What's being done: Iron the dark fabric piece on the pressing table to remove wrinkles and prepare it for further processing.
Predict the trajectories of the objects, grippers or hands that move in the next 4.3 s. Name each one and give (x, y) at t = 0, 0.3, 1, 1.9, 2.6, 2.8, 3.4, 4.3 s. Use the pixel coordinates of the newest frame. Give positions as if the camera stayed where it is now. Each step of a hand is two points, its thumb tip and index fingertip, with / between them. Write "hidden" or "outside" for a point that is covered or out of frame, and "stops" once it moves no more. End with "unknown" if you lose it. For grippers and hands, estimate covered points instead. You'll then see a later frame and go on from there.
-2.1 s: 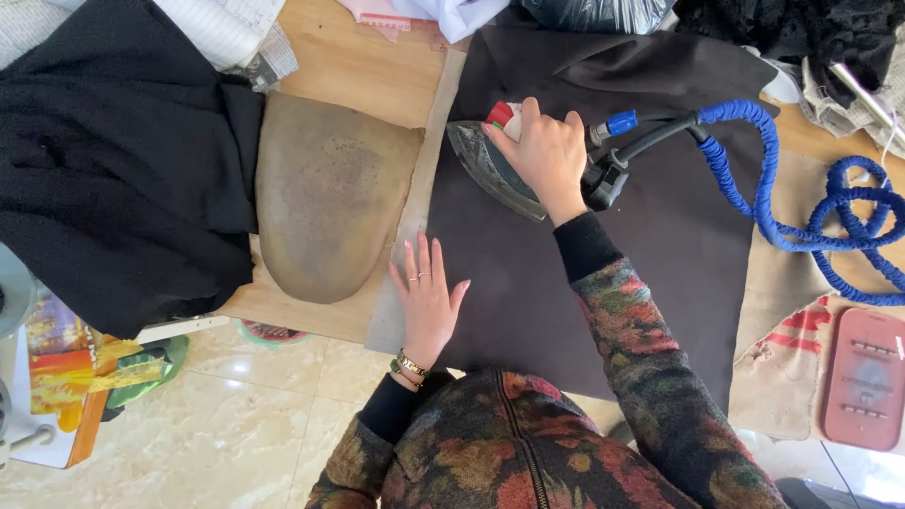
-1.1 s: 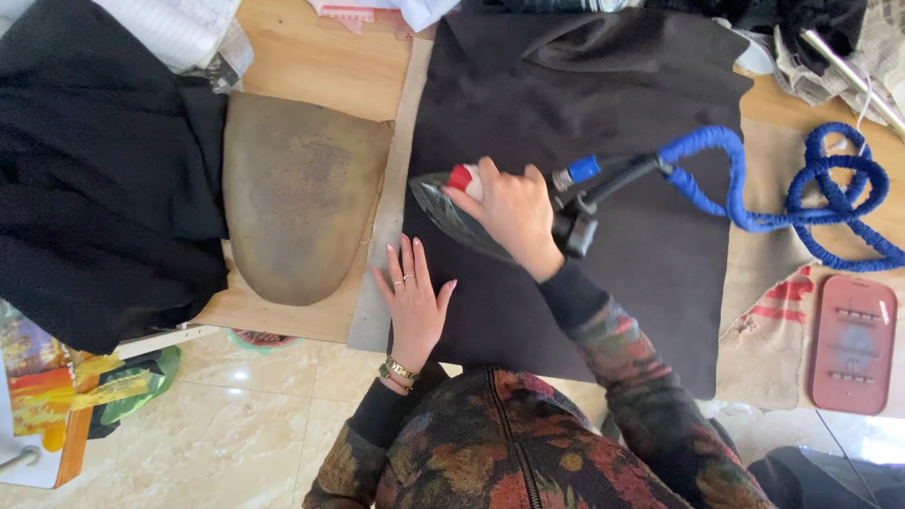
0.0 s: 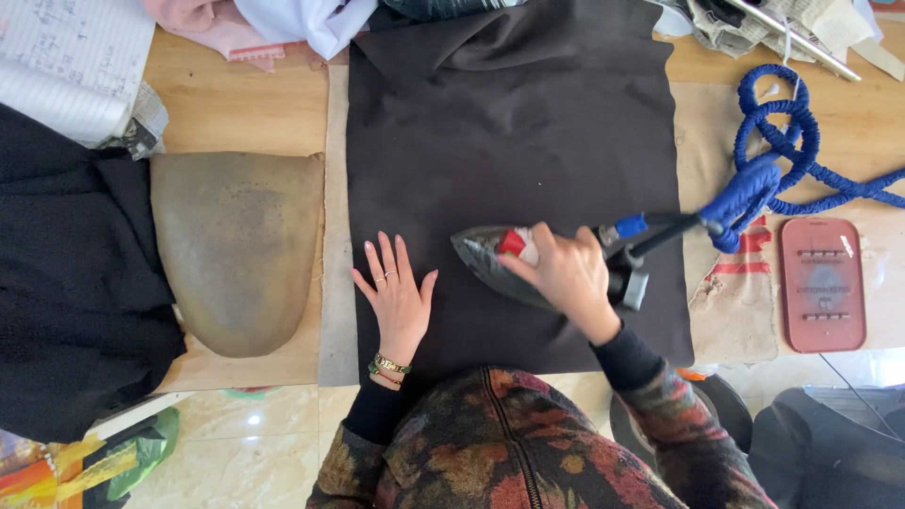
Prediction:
steam iron with red handle and blue hose: (542, 269) (531, 190) (521, 161) (521, 163) (587, 303) (599, 260) (593, 171) (611, 234)
left hand: (436, 271)/(400, 239) (436, 272)/(400, 239) (437, 274)/(400, 244) (431, 251)/(392, 222) (438, 250)/(401, 217) (438, 250)/(400, 218) (437, 257)/(401, 225) (438, 249)/(404, 215)
right hand: (499, 262)/(541, 249) (489, 172)/(531, 157) (483, 138)/(518, 122) (483, 136)/(517, 122) (554, 292)/(596, 289) (568, 239)/(614, 241) (566, 139)/(608, 131) (594, 193)/(634, 214)

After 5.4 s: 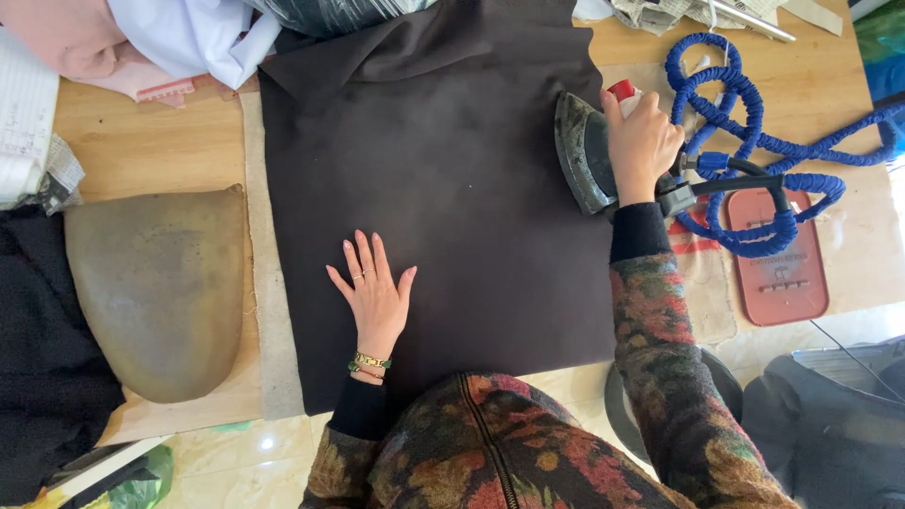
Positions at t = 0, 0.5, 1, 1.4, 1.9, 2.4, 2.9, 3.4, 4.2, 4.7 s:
steam iron with red handle and blue hose: (611, 158) (605, 156) (604, 147) (584, 210) (577, 225) (569, 228) (695, 296) (804, 283) (811, 281) (811, 281)
dark fabric piece: (441, 198) (441, 198) (441, 198) (441, 198) (441, 198) (441, 198) (441, 198) (441, 198) (474, 207) (470, 213)
left hand: (413, 268)/(374, 235) (447, 208)/(410, 172) (464, 178)/(430, 141) (448, 183)/(413, 146) (419, 190)/(381, 159) (425, 221)/(389, 187) (381, 300)/(346, 267) (362, 309)/(325, 278) (326, 301)/(288, 300) (308, 290)/(305, 291)
right hand: (605, 92)/(639, 118) (597, 94)/(632, 118) (588, 89)/(625, 114) (551, 192)/(596, 189) (543, 209)/(587, 201) (538, 219)/(579, 194) (689, 280)/(707, 236) (798, 263)/(826, 265) (623, 217)/(641, 202) (636, 204)/(638, 199)

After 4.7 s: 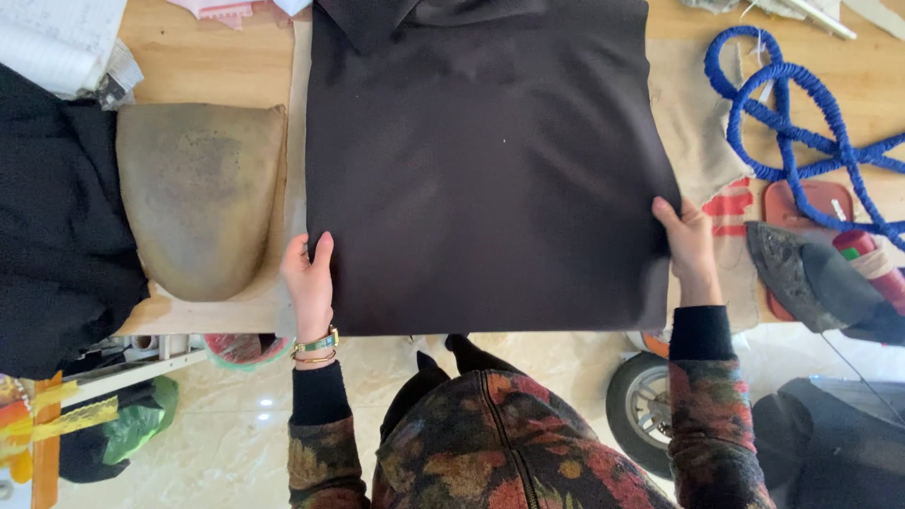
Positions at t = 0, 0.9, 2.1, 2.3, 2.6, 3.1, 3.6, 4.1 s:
steam iron with red handle and blue hose: (826, 280) (826, 280) (826, 280) (826, 280) (826, 280) (804, 276) (760, 272) (587, 221)
dark fabric piece: (484, 163) (506, 221) (469, 219) (470, 215) (468, 220) (446, 211) stops
left hand: (321, 236)/(318, 238) (330, 361)/(337, 349) (322, 116)/(294, 78) (403, 138)/(380, 100) (398, 159)/(375, 124) (498, 293)/(496, 251) (502, 289)/(499, 243) (497, 273)/(488, 233)
right hand: (654, 196)/(657, 192) (687, 345)/(677, 330) (587, 252)/(593, 237) (568, 242)/(581, 219) (575, 227)/(588, 199) (803, 276)/(863, 256) (747, 269)/(783, 237) (556, 223)/(587, 198)

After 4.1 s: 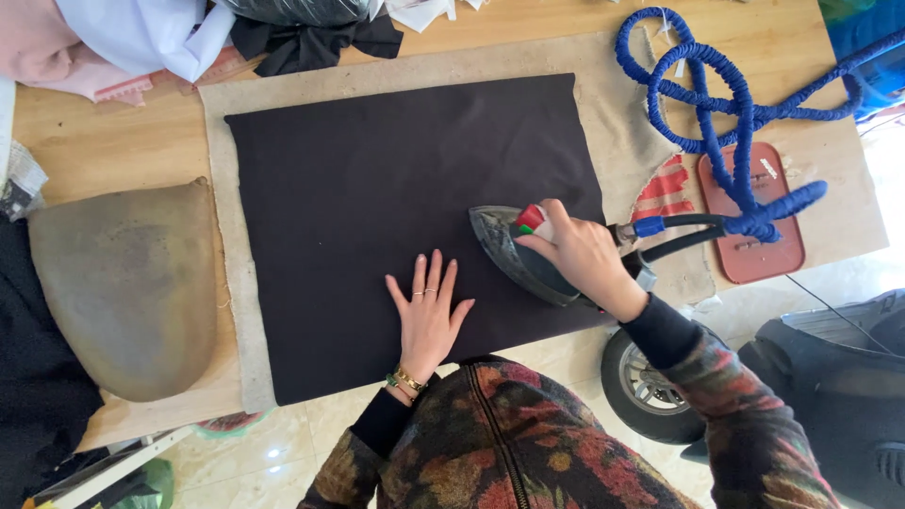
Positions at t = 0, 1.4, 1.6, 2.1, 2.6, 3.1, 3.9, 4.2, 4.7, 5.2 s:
steam iron with red handle and blue hose: (546, 254) (489, 216) (487, 186) (472, 219) (492, 189) (511, 145) (510, 184) (517, 172) (538, 125) (537, 142)
left hand: (473, 299)/(456, 261) (381, 252)/(347, 225) (385, 254)/(351, 226) (395, 249)/(364, 217) (397, 247)/(366, 214) (397, 245)/(364, 211) (415, 213)/(387, 178) stops
right hand: (519, 242)/(545, 211) (482, 188)/(521, 186) (478, 144)/(514, 147) (466, 193)/(504, 188) (488, 162)/(524, 159) (499, 101)/(540, 105) (499, 165)/(535, 167) (507, 151)/(544, 160) (539, 71)/(565, 97) (530, 98)/(561, 120)

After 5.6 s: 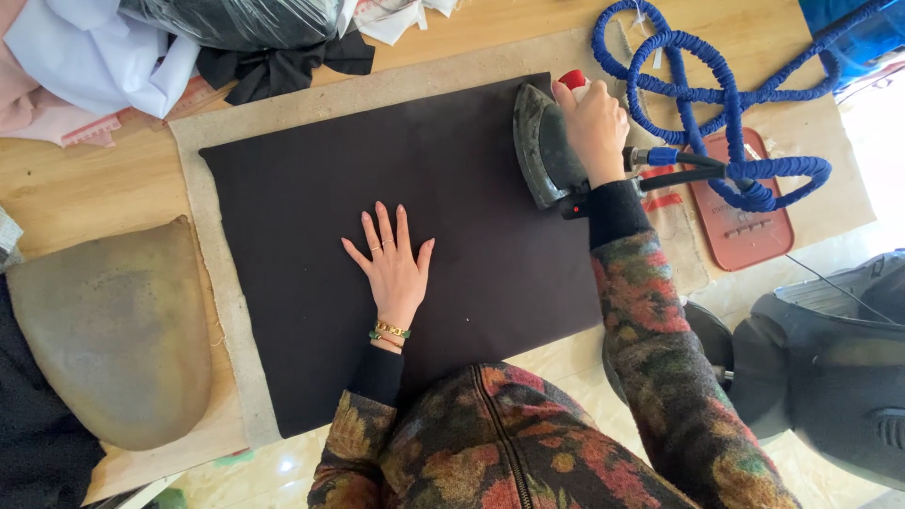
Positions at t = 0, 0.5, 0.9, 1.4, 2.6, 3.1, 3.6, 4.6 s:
steam iron with red handle and blue hose: (566, 147) (553, 217) (485, 194) (440, 173) (465, 221) (465, 221) (465, 221) (449, 217)
left hand: (431, 238)/(399, 206) (432, 241)/(401, 209) (429, 242)/(396, 211) (376, 266)/(332, 244) (362, 314)/(316, 298) (432, 304)/(410, 270) (338, 277)/(339, 260) (390, 302)/(405, 288)
right hand: (558, 82)/(585, 104) (532, 175)/(563, 181) (455, 161)/(486, 151) (398, 137)/(430, 112) (416, 208)/(418, 148) (329, 325)/(294, 291) (353, 264)/(354, 287) (420, 200)/(446, 167)

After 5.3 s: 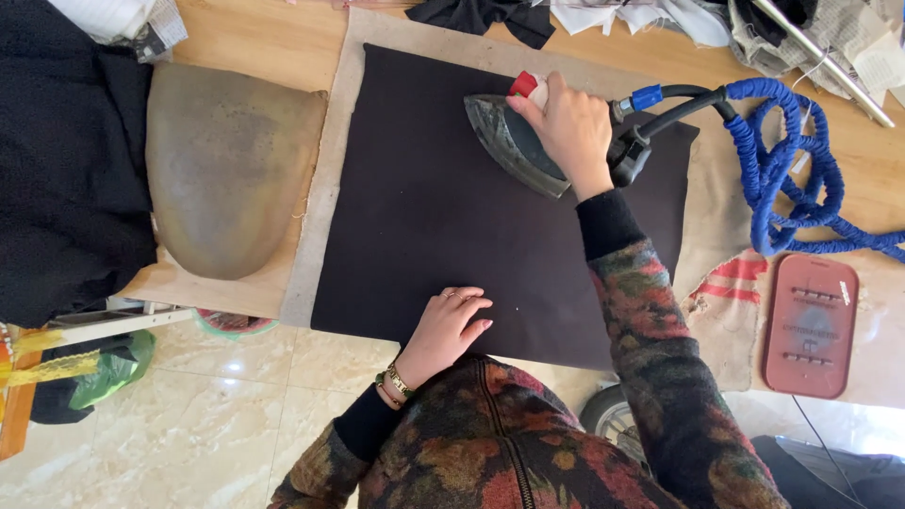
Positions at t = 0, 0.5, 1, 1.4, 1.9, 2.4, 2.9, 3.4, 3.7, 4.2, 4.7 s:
steam iron with red handle and blue hose: (540, 144) (523, 259) (497, 153) (496, 143) (493, 161) (458, 238) (428, 206) (439, 257) (432, 250) (425, 184) (429, 187)
left hand: (487, 322)/(488, 305) (495, 325)/(500, 312) (474, 318)/(471, 298) (439, 300)/(425, 265) (437, 298)/(425, 261) (424, 285)/(421, 289) (421, 288)/(415, 287) (417, 286)/(416, 288) (417, 283)/(415, 284) (425, 289)/(408, 264) (430, 292)/(406, 257)
right hand: (508, 99)/(556, 102) (489, 248)/(529, 238) (461, 116)/(506, 110) (462, 102)/(501, 94) (459, 132)/(501, 121) (416, 234)/(458, 220) (385, 193)/(423, 176) (397, 262)/(433, 237) (391, 253)/(431, 234) (382, 170)/(421, 150) (385, 176)/(422, 151)

